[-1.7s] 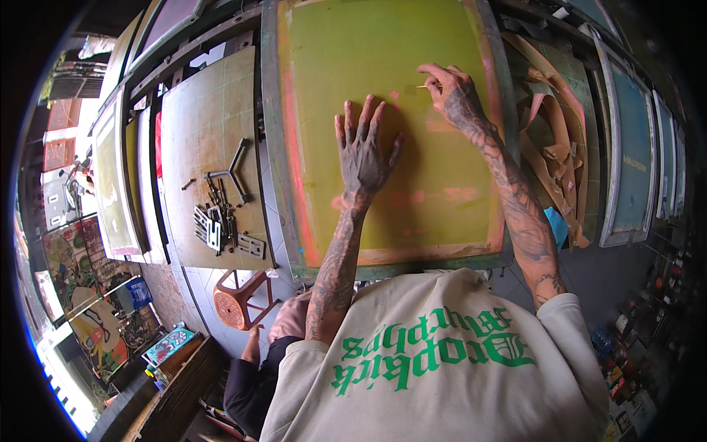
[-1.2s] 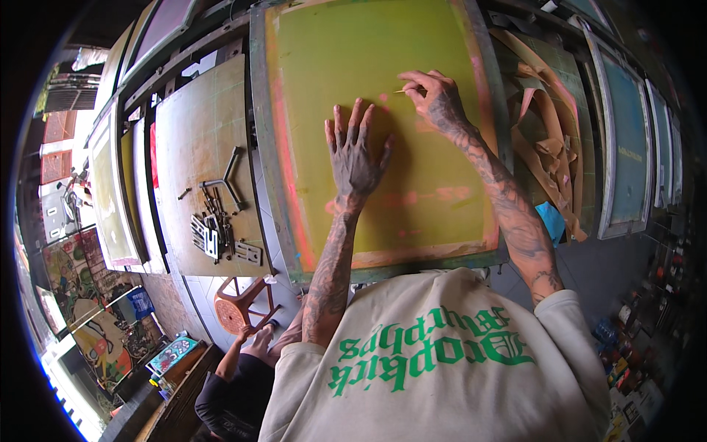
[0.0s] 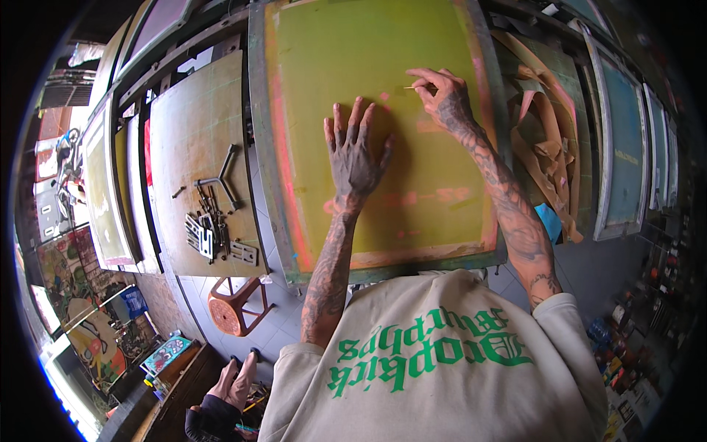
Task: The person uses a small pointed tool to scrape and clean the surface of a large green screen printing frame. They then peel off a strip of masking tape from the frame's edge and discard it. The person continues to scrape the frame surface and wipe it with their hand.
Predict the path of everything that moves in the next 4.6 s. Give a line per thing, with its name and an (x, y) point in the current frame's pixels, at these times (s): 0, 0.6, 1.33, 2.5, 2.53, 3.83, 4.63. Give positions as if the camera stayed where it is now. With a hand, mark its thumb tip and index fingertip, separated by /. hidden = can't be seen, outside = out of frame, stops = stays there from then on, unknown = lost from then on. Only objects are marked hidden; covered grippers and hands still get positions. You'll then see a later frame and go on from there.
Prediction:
small thin pointed tool: (410, 87) (407, 90) (405, 90) (467, 118) (472, 125) hidden hidden
right hand: (420, 87)/(412, 72) (414, 91)/(411, 75) (411, 93)/(407, 80) (470, 127)/(472, 114) (476, 135)/(478, 122) (488, 211)/(506, 202) (500, 211)/(489, 203)

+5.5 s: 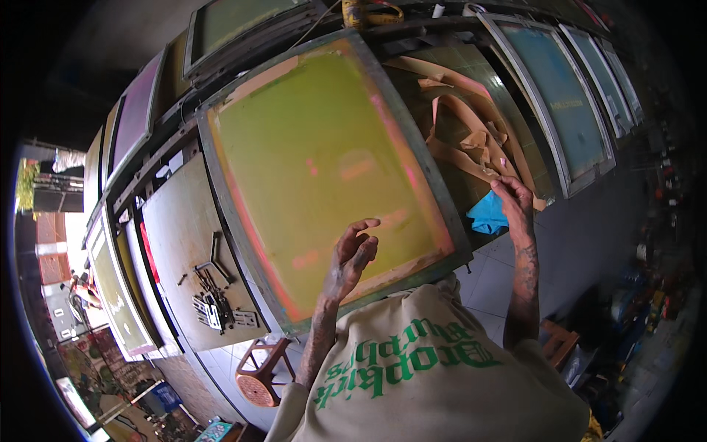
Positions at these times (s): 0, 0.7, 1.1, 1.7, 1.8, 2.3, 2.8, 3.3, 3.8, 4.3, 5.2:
small thin pointed tool: hidden (433, 219) (432, 217) hidden hidden hidden hidden hidden hidden hidden (418, 111)
bunch of brown masking tape strips: (473, 133) (473, 133) (473, 133) (473, 133) (473, 133) (473, 133) (474, 131) (477, 131) (476, 132) (454, 138) (454, 138)
left hand: (374, 241)/(377, 223) (415, 241)/(421, 222) (418, 244)/(425, 222) (388, 250)/(394, 230) (380, 247)/(385, 231) (382, 246)/(390, 232) (372, 243)/(381, 229) (377, 245)/(385, 231) (376, 245)/(382, 232) (376, 246)/(381, 233) (243, 193)/(234, 185)
right hand: (492, 181)/(490, 181) (438, 217)/(435, 217) (437, 218)/(436, 219) (500, 165)/(503, 168) (490, 166)/(496, 169) (486, 166)/(489, 165) (503, 164)/(505, 164) (513, 163)/(520, 164) (517, 160)/(520, 162) (521, 158)/(531, 158) (425, 111)/(420, 108)

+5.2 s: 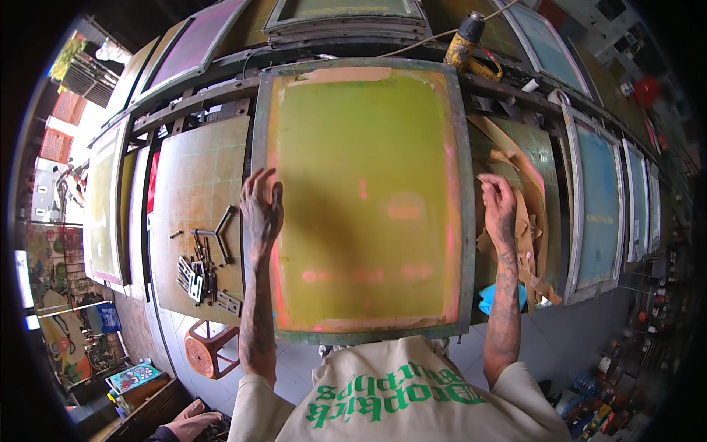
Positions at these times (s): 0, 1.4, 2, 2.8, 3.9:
small thin pointed tool: (479, 180) (398, 85) (398, 87) (398, 88) (406, 82)
left hand: (277, 182)/(270, 169) (270, 165)/(252, 153) stops
right hand: (486, 184)/(482, 179) (405, 82)/(400, 80) (404, 85)/(401, 84) (406, 87)/(403, 86) (414, 82)/(410, 82)

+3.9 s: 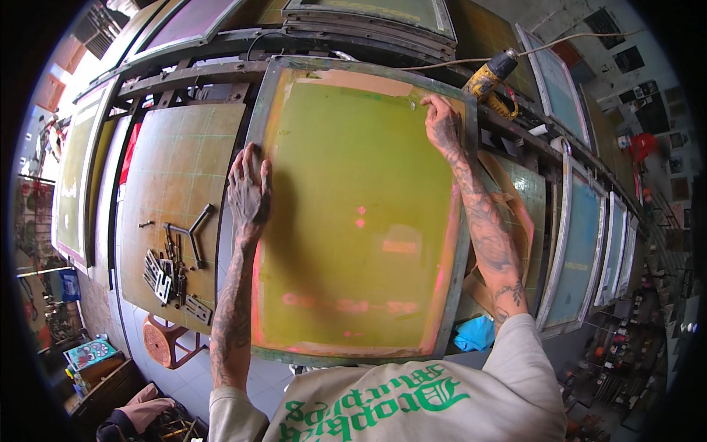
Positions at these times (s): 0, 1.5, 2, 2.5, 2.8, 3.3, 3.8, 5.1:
bunch of brown masking tape strips: (513, 227) (513, 227) (513, 227) (513, 227) (513, 227) (513, 227) (513, 227) (501, 257)
left hand: (266, 164)/(248, 145) (268, 164)/(249, 145) (262, 162)/(244, 144) (263, 156)/(245, 138) (265, 157)/(249, 139) (394, 223)/(395, 195) (471, 307)/(482, 290) (469, 304)/(481, 295)
right hand: (431, 105)/(426, 104) (218, 125)/(211, 116) (314, 290)/(330, 272) (489, 292)/(497, 292) (485, 295)/(490, 296) (489, 295)/(501, 288) (504, 289)/(505, 284) (510, 299)/(516, 299)

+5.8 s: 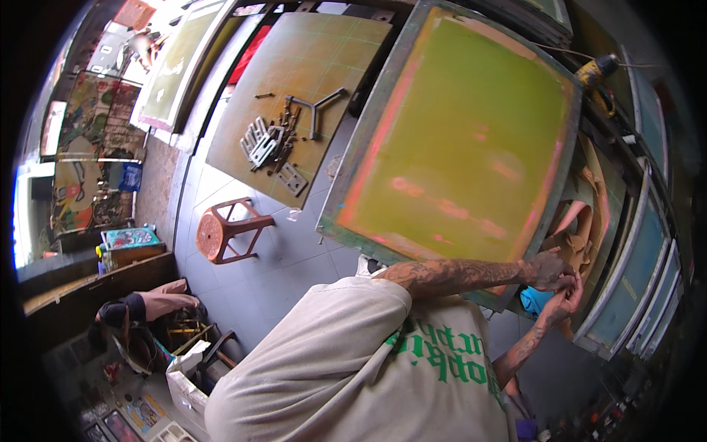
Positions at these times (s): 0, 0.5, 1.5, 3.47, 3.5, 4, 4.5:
bunch of brown masking tape strips: (580, 227) (580, 227) (568, 242) (588, 219) (585, 214) (583, 206) (588, 213)
left hand: (567, 283)/(567, 281) (550, 241)/(545, 239) (285, 91)/(280, 87) unknown
right hand: (570, 280)/(578, 273) (536, 251)/(555, 229) (558, 298)/(577, 292) (587, 260)/(593, 258) (584, 257)/(591, 255) (566, 247)/(599, 246) (578, 245)/(586, 250)

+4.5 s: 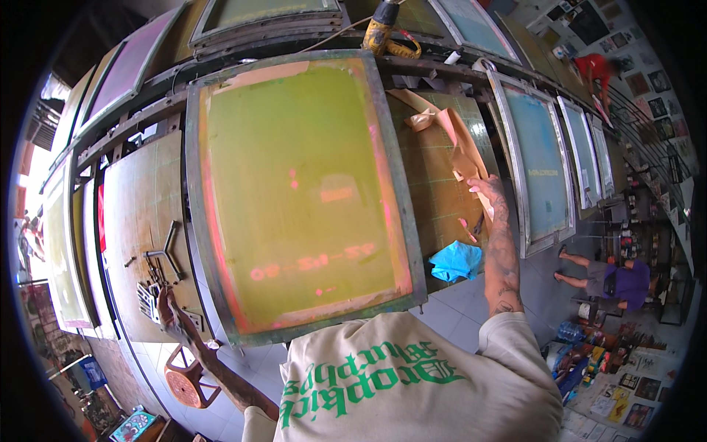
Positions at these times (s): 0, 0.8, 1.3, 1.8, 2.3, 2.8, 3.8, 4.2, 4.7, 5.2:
bunch of brown masking tape strips: (462, 149) (475, 168) (517, 203) (516, 218) (526, 214) (528, 181) (323, 194) (298, 243) (256, 308) (288, 270)
crumpled ball of tape: (420, 122) (420, 122) (420, 122) (420, 122) (420, 122) (420, 122) (420, 122) (420, 122) (428, 127) (354, 253)
small pink-brown tape scrap: (467, 229) (467, 229) hidden hidden hidden hidden (466, 227) (448, 164) (415, 139) hidden
right hand: (469, 184)/(482, 180) (505, 188)/(501, 180) (537, 187)/(544, 173) (561, 189)/(560, 176) (563, 203)/(559, 203) (481, 199)/(509, 190) (470, 239)/(474, 238) (461, 174)/(464, 173) (428, 133)/(430, 134) (344, 247)/(346, 244)

